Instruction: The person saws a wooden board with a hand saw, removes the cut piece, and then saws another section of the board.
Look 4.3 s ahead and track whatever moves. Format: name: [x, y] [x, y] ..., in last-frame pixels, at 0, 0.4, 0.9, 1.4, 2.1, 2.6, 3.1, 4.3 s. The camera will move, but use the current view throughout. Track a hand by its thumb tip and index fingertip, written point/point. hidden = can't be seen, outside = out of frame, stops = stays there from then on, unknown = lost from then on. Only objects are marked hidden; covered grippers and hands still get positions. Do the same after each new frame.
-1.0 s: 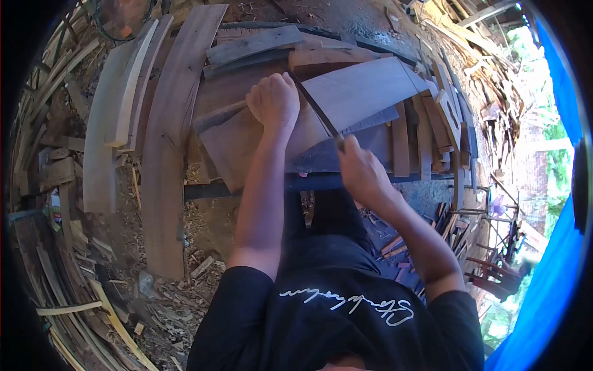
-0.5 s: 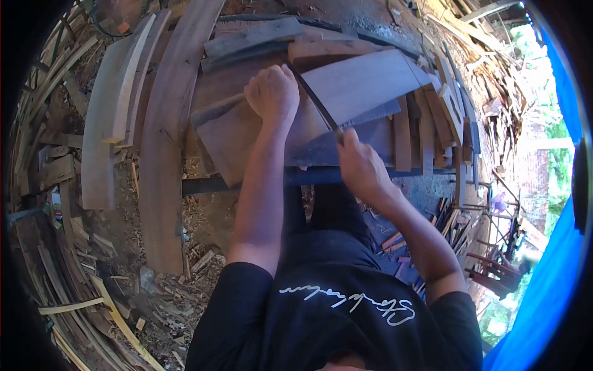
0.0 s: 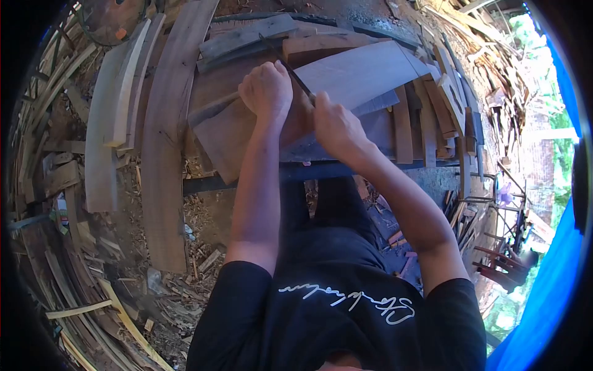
hand saw with a thin dark blade: [293, 75] [289, 70] [292, 72] [309, 96] [288, 68] [307, 92] [320, 112] [327, 128]
right hand: [322, 115]/[328, 112] [319, 109]/[324, 106] [317, 107]/[322, 105] [333, 131]/[337, 127] [318, 111]/[322, 107] [332, 127]/[336, 123] [342, 149]/[346, 145] [340, 169]/[347, 167]

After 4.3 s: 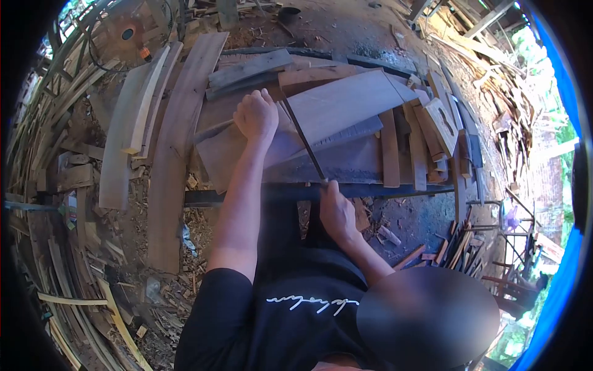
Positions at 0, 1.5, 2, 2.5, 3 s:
right hand: [321, 188]/[328, 187] [315, 177]/[322, 178] stops

